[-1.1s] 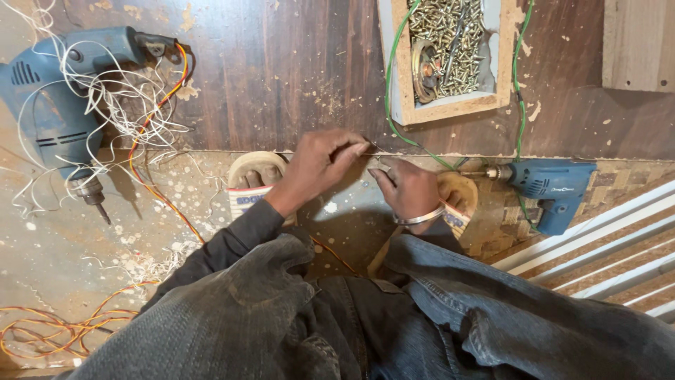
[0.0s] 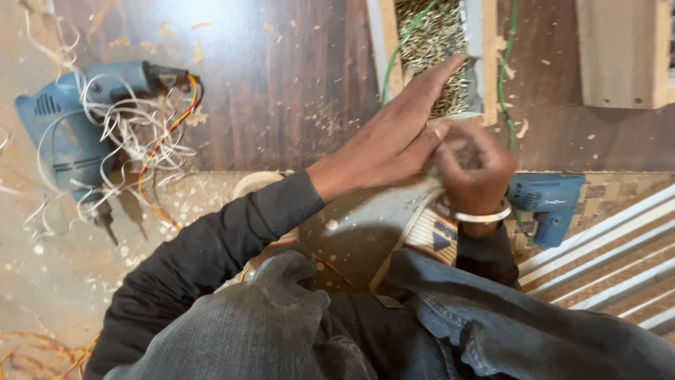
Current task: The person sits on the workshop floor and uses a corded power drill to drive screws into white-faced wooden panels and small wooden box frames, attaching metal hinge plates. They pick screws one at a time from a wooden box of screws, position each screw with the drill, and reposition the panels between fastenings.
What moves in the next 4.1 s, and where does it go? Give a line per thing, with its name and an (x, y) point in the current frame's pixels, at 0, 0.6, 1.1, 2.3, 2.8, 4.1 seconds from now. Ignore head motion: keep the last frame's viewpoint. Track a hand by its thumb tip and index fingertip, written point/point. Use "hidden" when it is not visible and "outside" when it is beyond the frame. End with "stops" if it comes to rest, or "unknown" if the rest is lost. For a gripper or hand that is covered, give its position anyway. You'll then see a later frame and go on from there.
small wooden box of screws: (435, 58) (445, 54) (397, 52) (303, 100) outside outside
wooden box of metal hinge plates: (630, 51) outside outside outside outside outside
green power cord: (506, 74) (506, 74) (506, 74) (492, 111) (443, 36) (443, 36)
left hand: (440, 127)/(454, 58) (391, 54)/(371, 15) (365, 49)/outside (350, 183)/(363, 156) (377, 44)/outside outside
right hand: (447, 145)/(451, 125) (616, 81)/outside (477, 25)/(482, 19) (393, 166)/(413, 154) (409, 53)/outside (326, 112)/(307, 60)

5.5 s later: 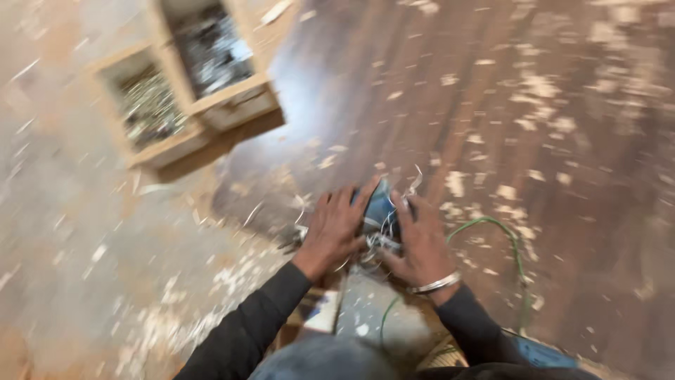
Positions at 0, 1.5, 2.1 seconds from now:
blue power drill with tangled white and orange wires: (377, 211) (398, 335) hidden
green power cord: (504, 227) (427, 293) hidden
left hand: (362, 238)/(372, 179) (413, 296)/(422, 273) unknown
right hand: (380, 251)/(399, 196) (423, 300)/(425, 291) unknown

